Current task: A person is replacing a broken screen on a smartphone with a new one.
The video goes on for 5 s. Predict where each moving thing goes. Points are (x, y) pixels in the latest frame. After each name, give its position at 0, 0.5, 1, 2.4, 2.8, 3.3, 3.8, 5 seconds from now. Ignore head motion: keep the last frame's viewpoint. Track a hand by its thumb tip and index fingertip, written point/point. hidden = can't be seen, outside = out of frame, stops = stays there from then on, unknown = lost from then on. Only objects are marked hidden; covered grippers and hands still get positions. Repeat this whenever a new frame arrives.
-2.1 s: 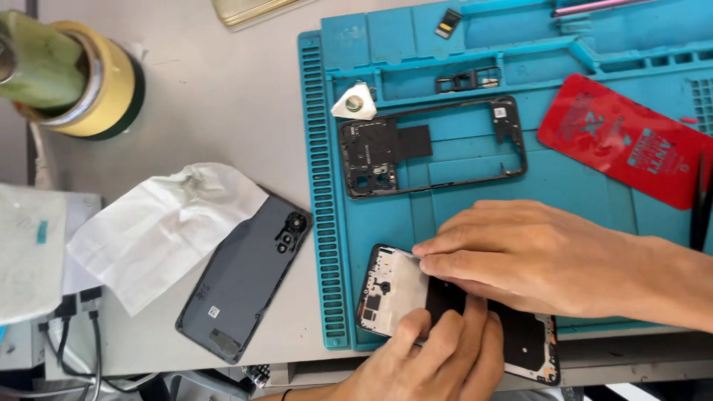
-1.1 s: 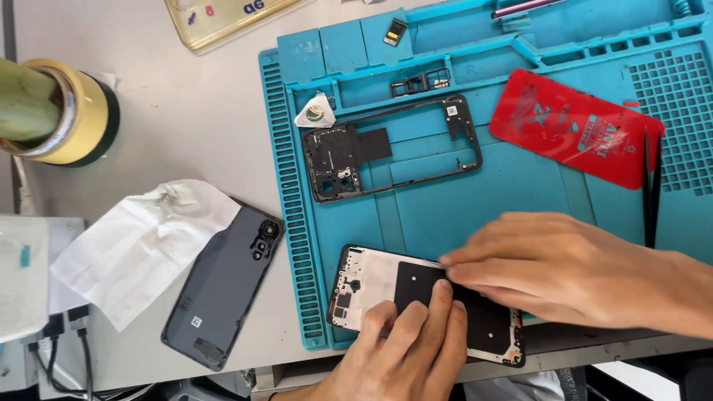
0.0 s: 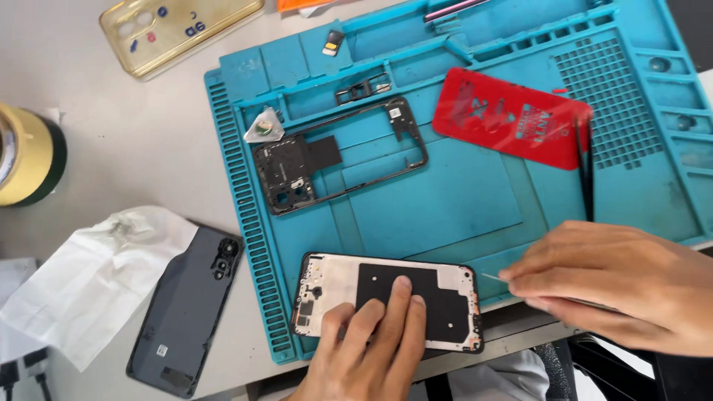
phone chassis with battery: (388, 302) (421, 345) hidden hidden hidden (419, 331) (477, 308) (477, 308)
thin metal scraper blade: (546, 293) (553, 18) outside stops
orange screen package: (306, 4) (306, 4) (306, 4) (306, 4) (306, 4) (306, 4) (306, 4) outside
left hand: (421, 337)/(419, 305) (418, 329)/(419, 300) (394, 324)/(404, 300) (336, 317)/(338, 297) (327, 261)/(315, 232) outside outside outside
right hand: (545, 311)/(509, 290) (536, 22)/(574, 2) (543, 160)/(529, 101) (454, 303)/(399, 265) (400, 222)/(387, 235) (410, 272)/(377, 199) (411, 292)/(374, 214) (426, 287)/(388, 210)

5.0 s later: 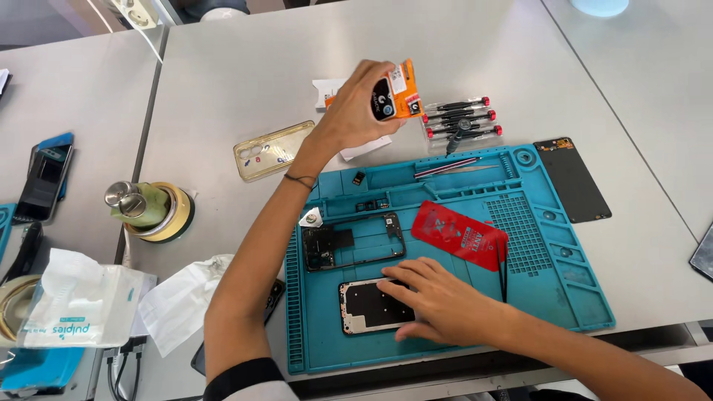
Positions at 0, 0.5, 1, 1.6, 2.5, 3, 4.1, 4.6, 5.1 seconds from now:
orange screen package: (392, 92) (312, 218) (307, 348) (399, 343) (449, 246) (447, 245) (462, 235) (384, 214) (312, 205)
left hand: (404, 124)/(396, 72) (328, 267)/(296, 169) (325, 392)/(298, 339) (399, 377)/(394, 353) (441, 274)/(431, 266) (446, 268)/(439, 263) (471, 274)/(450, 195) (399, 240)/(392, 196) (332, 234)/(311, 185)
right hand: (395, 332)/(378, 281) (540, 207)/(532, 177) (473, 183)/(472, 171) (406, 386)/(398, 321) (451, 272)/(426, 203) (433, 246)/(432, 236) (484, 213)/(458, 219) (449, 224)/(456, 209) (523, 161)/(521, 169)

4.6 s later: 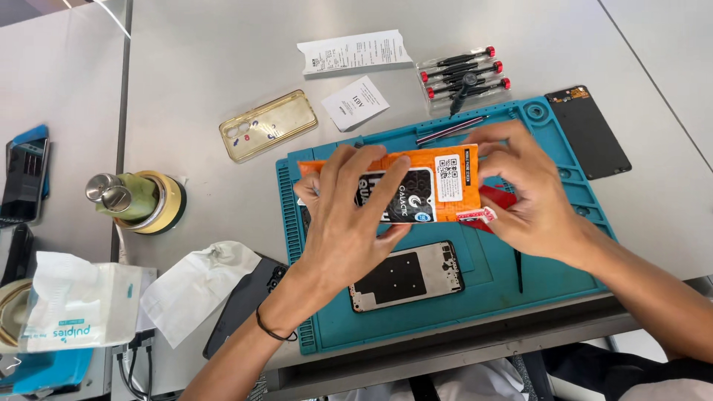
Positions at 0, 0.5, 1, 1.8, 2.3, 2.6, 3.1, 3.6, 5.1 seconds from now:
orange screen package: (392, 187) (310, 182) (236, 196) stops
new phone screen with printed film: hidden (476, 123) (463, 181) (383, 252) (392, 265) (385, 261) (381, 259) stops
left hand: (409, 212)/(399, 165) (335, 211)/(307, 160) (280, 215)/(253, 177) (344, 238)/(368, 229) (349, 234)/(380, 225) (345, 218)/(392, 226) (345, 224)/(409, 232) (332, 224)/(382, 242) (345, 228)/(398, 228)
right hand: (464, 192)/(471, 174) (544, 112)/(542, 123) (527, 128)/(507, 145) (419, 252)/(409, 265) (421, 291)/(414, 301) (414, 287)/(408, 302) (396, 195)/(389, 189) (390, 305)/(392, 287) (389, 220)/(391, 214)

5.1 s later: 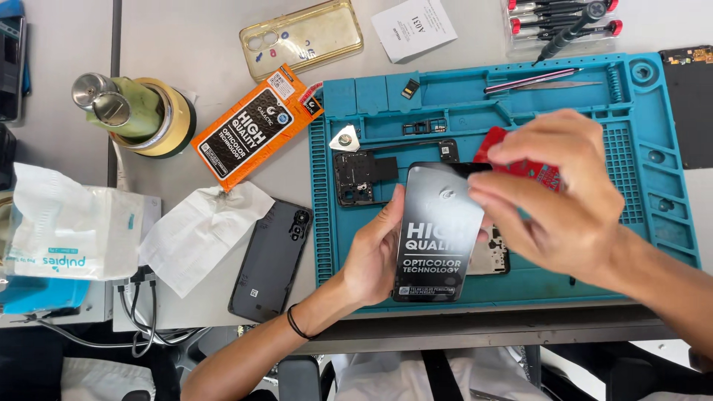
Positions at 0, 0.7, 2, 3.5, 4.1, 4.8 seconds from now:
new phone screen with printed film: (439, 232) (438, 243) (416, 184) (408, 307) (410, 306) (404, 288)
left hand: (398, 188)/(459, 196) (413, 204)/(447, 174) (396, 171)/(392, 151) (378, 338)/(380, 326) (378, 334)/(381, 326) (371, 314)/(377, 306)
right hand: (469, 192)/(475, 183) (448, 304)/(461, 242) (485, 248)/(462, 237) (503, 284)/(492, 271) (508, 286)/(497, 275) (533, 252)/(525, 264)

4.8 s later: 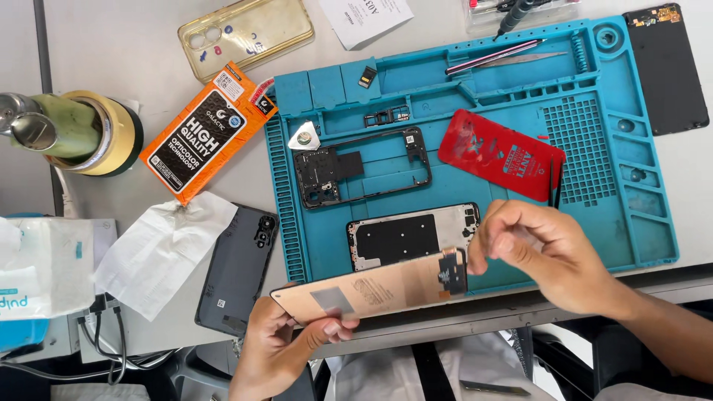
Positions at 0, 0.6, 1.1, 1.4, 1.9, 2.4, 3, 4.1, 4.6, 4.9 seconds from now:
phone chassis with battery: (413, 237) (413, 237) (413, 237) (415, 245) (463, 256) (434, 240) (391, 268) (389, 271) (375, 263) (375, 269)
new phone screen with printed film: (371, 288) (484, 258) (541, 188) (571, 164) (563, 155) (545, 162) (476, 281) (445, 274) (422, 251) (416, 261)
left hand: (337, 321)/(345, 310) (411, 245)/(389, 247) (379, 306)/(368, 225) (365, 289)/(355, 229) (470, 318)/(448, 212) (442, 288)/(394, 178) (404, 333)/(318, 212) (413, 335)/(330, 214) (409, 336)/(352, 202) (409, 340)/(360, 208)
right hand: (496, 241)/(490, 254) (537, 243)/(480, 243) (587, 198)/(487, 179) (615, 177)/(527, 130) (591, 173)/(511, 127) (549, 190)/(523, 130) (479, 284)/(509, 214) (452, 279)/(477, 212) (436, 304)/(429, 200) (427, 319)/(419, 203)

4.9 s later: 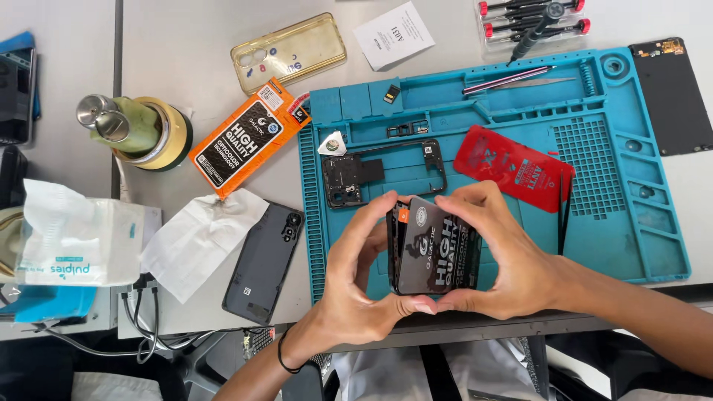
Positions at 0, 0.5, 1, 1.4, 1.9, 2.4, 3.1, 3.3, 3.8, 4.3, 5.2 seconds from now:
phone chassis with battery: (401, 245) (406, 256) (410, 260) (414, 265) (372, 226) (386, 233) (391, 176) (387, 179) (384, 185) (384, 194) (395, 213)
new phone screen with printed film: (437, 246) (432, 255) (431, 259) (429, 263) (375, 218) (389, 227) hidden hidden hidden hidden hidden
left hand: (429, 306)/(391, 194) (432, 316)/(398, 205) (436, 316)/(410, 206) (440, 316)/(412, 208) (319, 212)/(337, 160) (328, 208)/(351, 167) (333, 193)/(317, 176) (342, 184)/(333, 157) (381, 202)/(347, 141) (391, 226)/(365, 167) (403, 257)/(366, 199)
right hand: (443, 307)/(440, 200) (438, 309)/(432, 228) (437, 305)/(432, 230) (439, 304)/(433, 228) (470, 298)/(480, 253) (462, 289)/(464, 279) (464, 211)/(454, 184) (447, 234)/(439, 213) (452, 245)/(415, 243) (445, 254)/(421, 229) (454, 260)/(435, 233)

